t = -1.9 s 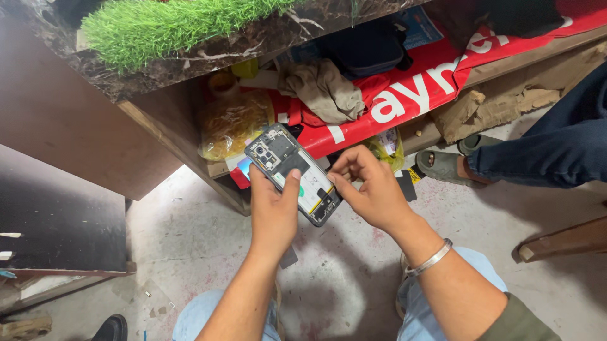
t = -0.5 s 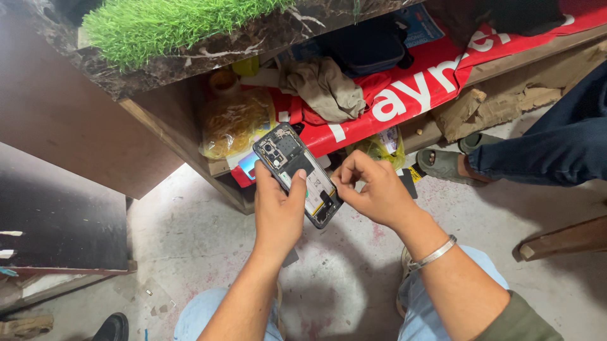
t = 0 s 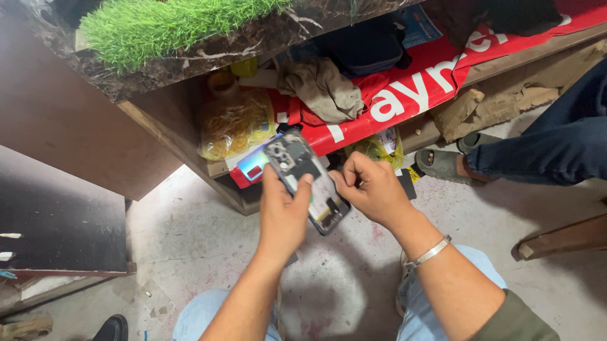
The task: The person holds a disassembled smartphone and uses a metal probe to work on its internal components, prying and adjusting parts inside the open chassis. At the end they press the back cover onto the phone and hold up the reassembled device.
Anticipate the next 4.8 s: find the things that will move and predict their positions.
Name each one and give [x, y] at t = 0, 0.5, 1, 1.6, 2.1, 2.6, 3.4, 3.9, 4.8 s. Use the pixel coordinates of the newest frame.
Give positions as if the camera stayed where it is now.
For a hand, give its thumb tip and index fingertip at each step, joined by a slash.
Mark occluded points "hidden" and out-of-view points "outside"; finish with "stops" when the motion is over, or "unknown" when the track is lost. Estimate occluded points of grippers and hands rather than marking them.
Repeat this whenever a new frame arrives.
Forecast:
disassembled smartphone: [306, 182] [303, 175] [296, 175] [302, 181] [300, 181] [310, 187] [294, 179] [293, 178] [333, 195]
left hand: [307, 177]/[294, 159] [300, 170]/[285, 143] [295, 171]/[281, 152] [302, 174]/[290, 163] [300, 174]/[286, 163] [315, 182]/[296, 165] [291, 172]/[281, 159] [292, 171]/[279, 157] [330, 188]/[316, 162]
right hand: [333, 176]/[352, 179] [374, 150]/[373, 147] [335, 173]/[334, 159] [332, 182]/[348, 182] [329, 187]/[344, 183] [332, 191]/[346, 188] [344, 166]/[351, 159] [328, 177]/[328, 165] [340, 163]/[341, 173]

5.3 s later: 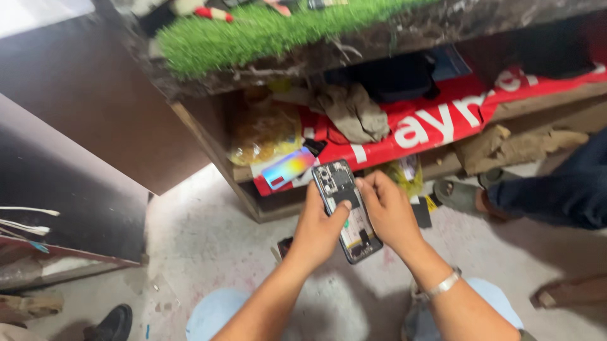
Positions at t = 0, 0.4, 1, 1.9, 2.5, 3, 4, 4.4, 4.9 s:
disassembled smartphone: [347, 211] [336, 205] [339, 208] [339, 212] [333, 206] [332, 205] [315, 191] [323, 196] [328, 200]
left hand: [347, 206]/[336, 176] [336, 199]/[327, 169] [340, 204]/[331, 175] [344, 210]/[334, 186] [333, 198]/[325, 173] [334, 200]/[322, 173] [316, 186]/[305, 165] [322, 190]/[313, 164] [328, 195]/[318, 171]
right hand: [360, 182]/[364, 193] [370, 178]/[377, 161] [357, 190]/[363, 178] [356, 190]/[371, 190] [372, 185]/[376, 182] [352, 188]/[364, 172] [376, 190]/[386, 179] [359, 189]/[372, 166] [352, 194]/[361, 175]

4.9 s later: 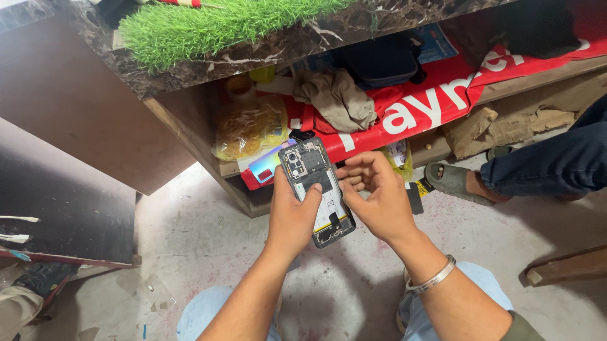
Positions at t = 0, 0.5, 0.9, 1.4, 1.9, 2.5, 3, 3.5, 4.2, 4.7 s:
disassembled smartphone: [317, 191] [333, 207] [329, 206] [338, 210] [328, 199] [304, 179] [302, 164] [364, 160] [376, 141] [368, 156]
left hand: [317, 186]/[305, 162] [333, 200]/[322, 171] [332, 198]/[322, 173] [337, 205]/[331, 173] [325, 192]/[314, 160] [296, 172]/[287, 149] [305, 163]/[287, 144] [319, 157]/[340, 153] [295, 155]/[295, 148] [301, 168]/[302, 158]
right hand: [341, 184]/[349, 164] [348, 175]/[358, 169] [349, 182]/[354, 165] [392, 155]/[394, 146] [383, 158]/[386, 153] [365, 167]/[374, 155] [318, 215]/[333, 144] [362, 209]/[367, 150] [422, 135]/[346, 132] [397, 145]/[348, 137]

